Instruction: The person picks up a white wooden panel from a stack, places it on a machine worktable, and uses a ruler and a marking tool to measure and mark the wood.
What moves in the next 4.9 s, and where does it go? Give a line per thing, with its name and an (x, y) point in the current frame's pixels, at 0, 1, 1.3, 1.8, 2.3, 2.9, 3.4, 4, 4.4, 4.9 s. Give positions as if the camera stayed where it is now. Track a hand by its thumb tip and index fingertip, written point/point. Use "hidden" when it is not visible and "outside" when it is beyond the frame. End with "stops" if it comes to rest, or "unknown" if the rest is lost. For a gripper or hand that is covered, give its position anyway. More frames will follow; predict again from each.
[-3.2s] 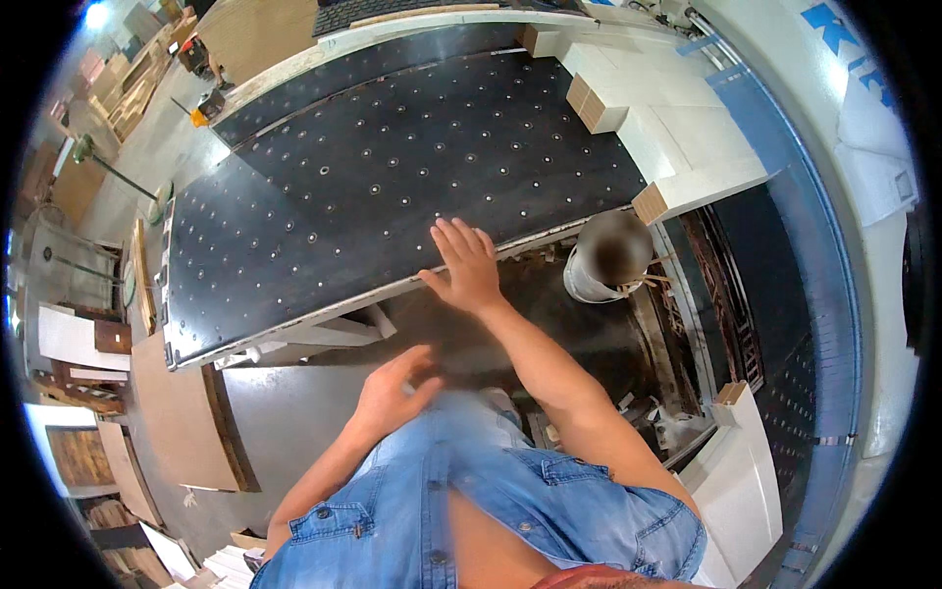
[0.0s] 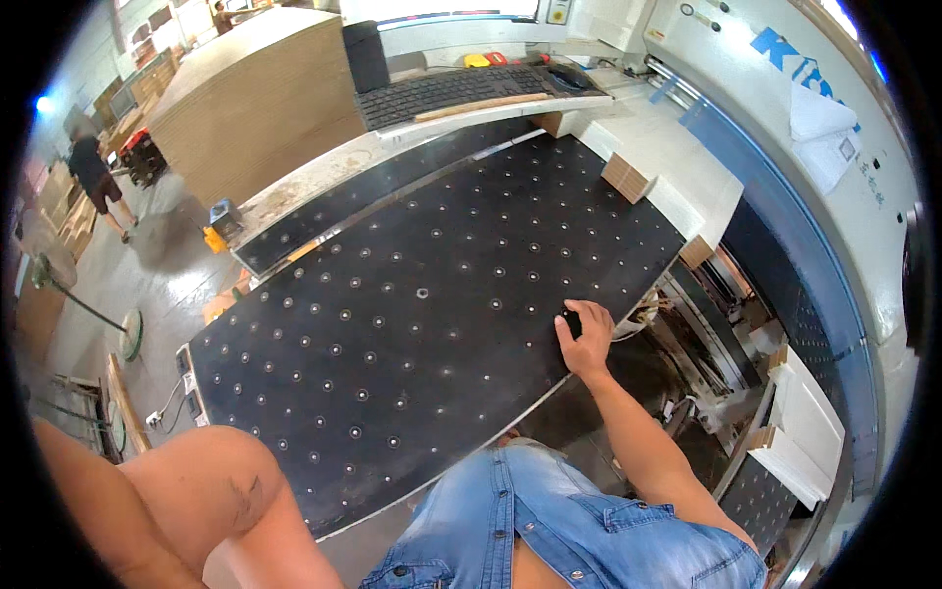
yellow air blow gun with hose: (213, 239) (213, 239) (213, 239) (213, 239) (213, 239) (213, 239) (202, 241) (543, 375) (628, 436) (496, 455)
right hand: (559, 322)/(569, 306) (559, 318)/(567, 303) (560, 321)/(569, 306) (562, 319)/(570, 304) (561, 320)/(570, 305) (558, 320)/(567, 306) (554, 322)/(562, 309) (560, 318)/(567, 305) (618, 375)/(610, 382) (598, 441)/(602, 440)

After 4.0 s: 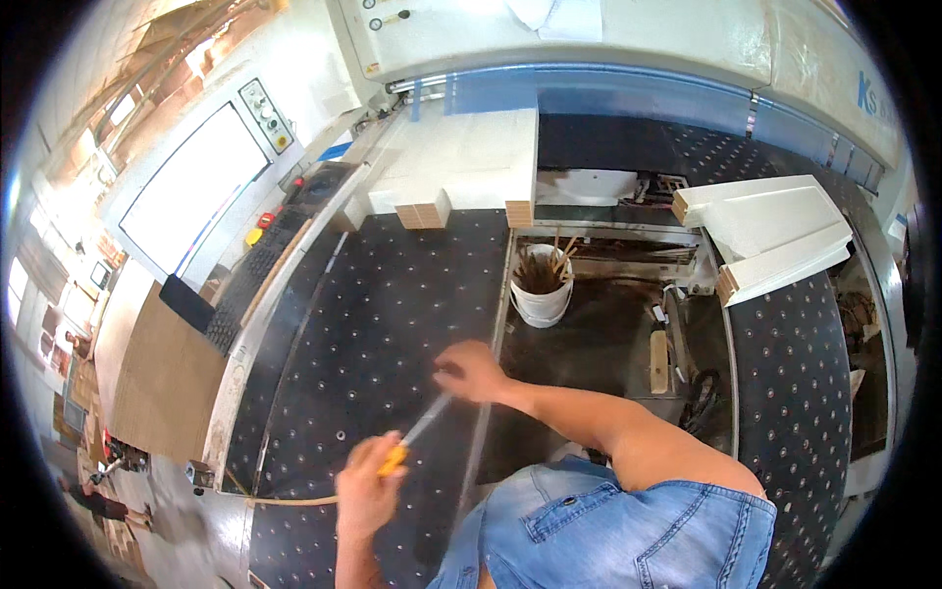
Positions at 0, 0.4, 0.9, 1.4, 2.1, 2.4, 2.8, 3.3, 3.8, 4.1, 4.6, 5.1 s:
yellow air blow gun with hose: (393, 459) (568, 418) (518, 492) (531, 457) hidden hidden hidden (560, 428) (583, 409) (582, 399) (540, 407) (541, 410)
left hand: (398, 469)/(388, 439) (568, 430)/(561, 422) (518, 505)/(508, 510) (529, 474)/(520, 481) (521, 524)/(516, 530) (528, 511)/(520, 510) (556, 477)/(556, 474) (566, 429)/(562, 439) (592, 406)/(578, 425) (601, 393)/(587, 422) (554, 400)/(543, 429) (550, 406)/(539, 424)
right hand: (440, 377)/(441, 361) (554, 358)/(557, 365) (601, 408)/(607, 401) (605, 392)/(608, 386) (605, 388)/(610, 386) (608, 389)/(614, 385) (599, 386)/(604, 383) (601, 391)/(608, 384) (573, 303)/(579, 314) (561, 248)/(552, 262) (567, 332)/(585, 338) (598, 346)/(596, 345)

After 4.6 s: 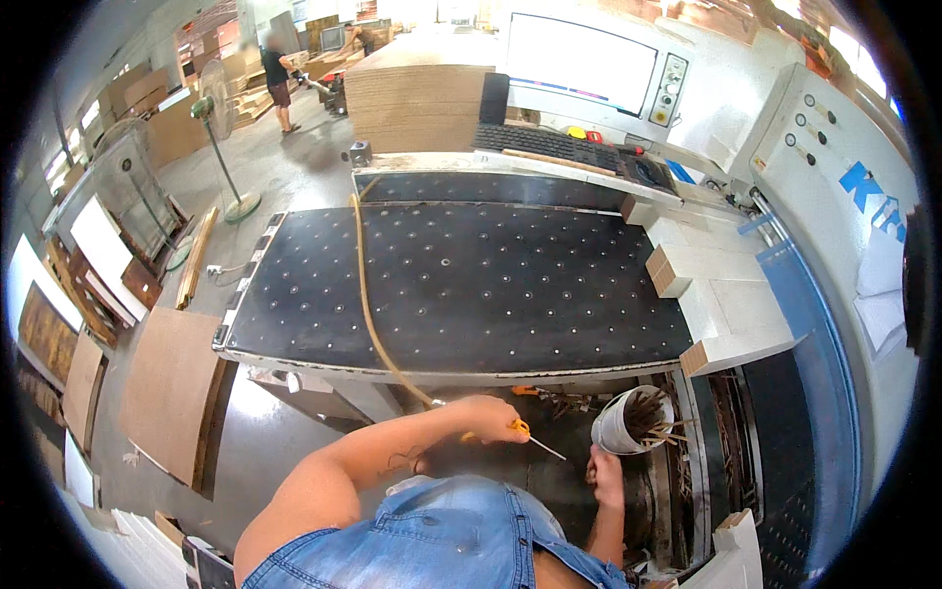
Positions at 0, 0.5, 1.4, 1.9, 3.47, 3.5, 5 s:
yellow air blow gun with hose: (518, 428) (514, 433) (536, 351) (528, 234) (335, 164) (328, 163) (352, 158)
left hand: (527, 443)/(495, 441) (519, 442)/(499, 438) (531, 352)/(526, 341) (530, 238)/(518, 229) (344, 164)/(342, 155) (338, 162)/(336, 154) (640, 364)/(638, 368)
right hand: (594, 449)/(591, 468) (584, 483)/(584, 483) (621, 437)/(610, 439) (593, 438)/(585, 441) (518, 335)/(530, 323) (517, 335)/(529, 323) (644, 437)/(641, 437)

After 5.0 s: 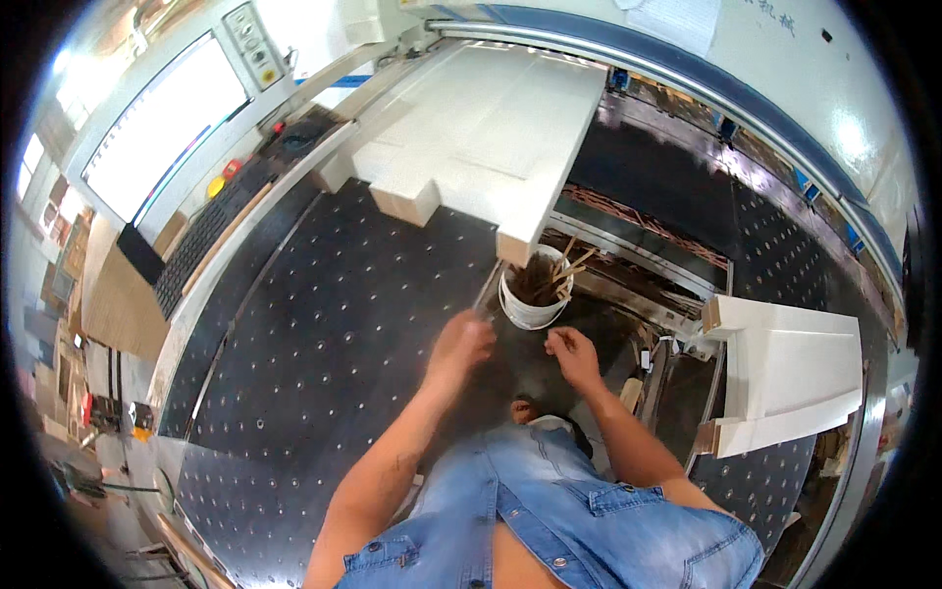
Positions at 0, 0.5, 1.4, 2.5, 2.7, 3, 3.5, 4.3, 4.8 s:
stack of white door panels: (497, 135) (507, 129) (464, 293) (327, 431) (326, 432) (317, 430) (270, 459) stops
red tape measure: (231, 169) (231, 169) (231, 169) (231, 169) (231, 169) (231, 169) (231, 169) (231, 146) (213, 354)
left hand: (468, 324)/(474, 313) (506, 225)/(487, 246) (389, 509)/(385, 494) outside outside outside outside outside (249, 525)/(236, 517)
right hand: (551, 337)/(549, 337) (577, 312)/(573, 314) (591, 220)/(576, 230) (455, 307)/(456, 298) (443, 316)/(439, 309) (395, 337)/(398, 323) (281, 208)/(282, 202) (228, 160)/(232, 145) (218, 373)/(203, 358)

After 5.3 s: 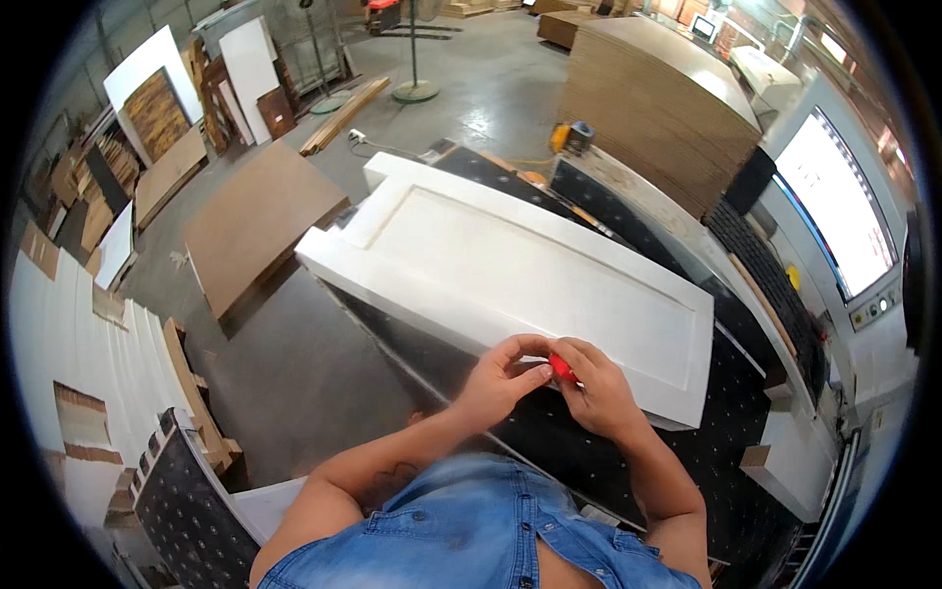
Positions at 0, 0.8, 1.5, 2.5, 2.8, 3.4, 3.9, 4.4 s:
red tape measure: (562, 367) (492, 331) (517, 316) (725, 405) (711, 399) (701, 402) (696, 410) (689, 416)
left hand: (547, 368)/(551, 344) (408, 305)/(403, 290) (307, 241)/(304, 236) (277, 228)/(275, 230) (271, 225)/(268, 222) (259, 224)/(257, 223) (255, 222)/(251, 218) (250, 222)/(247, 218)
right hand: (558, 378)/(553, 345) (498, 350)/(493, 322) (512, 323)/(510, 313) (715, 403)/(710, 401) (711, 396)/(706, 394) stops

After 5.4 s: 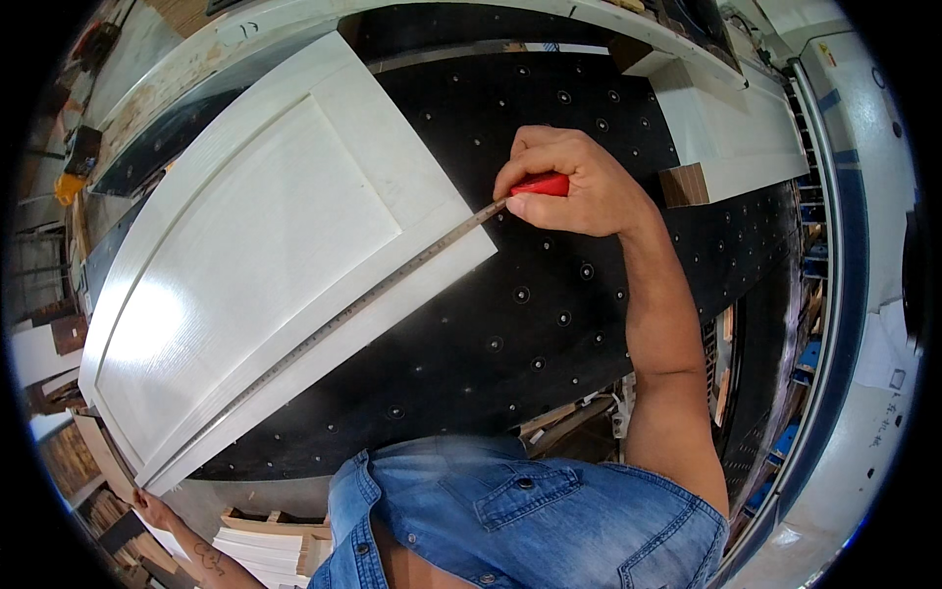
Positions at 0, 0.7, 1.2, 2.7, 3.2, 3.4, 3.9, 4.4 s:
red tape measure: (542, 186) (547, 184) (547, 184) (540, 180) (480, 201) (287, 362) outside outside
left hand: (135, 488)/(132, 485) (136, 488)/(133, 485) (136, 485)/(133, 483) (139, 487)/(134, 484) (118, 454)/(108, 449) (189, 376)/(159, 354) (165, 430)/(150, 415) (171, 492)/(164, 494)
right hand: (515, 213)/(508, 197) (517, 212)/(510, 196) (518, 210)/(511, 197) (515, 205)/(508, 191) (449, 257)/(419, 213) (287, 401)/(252, 325) outside (404, 32)/outside

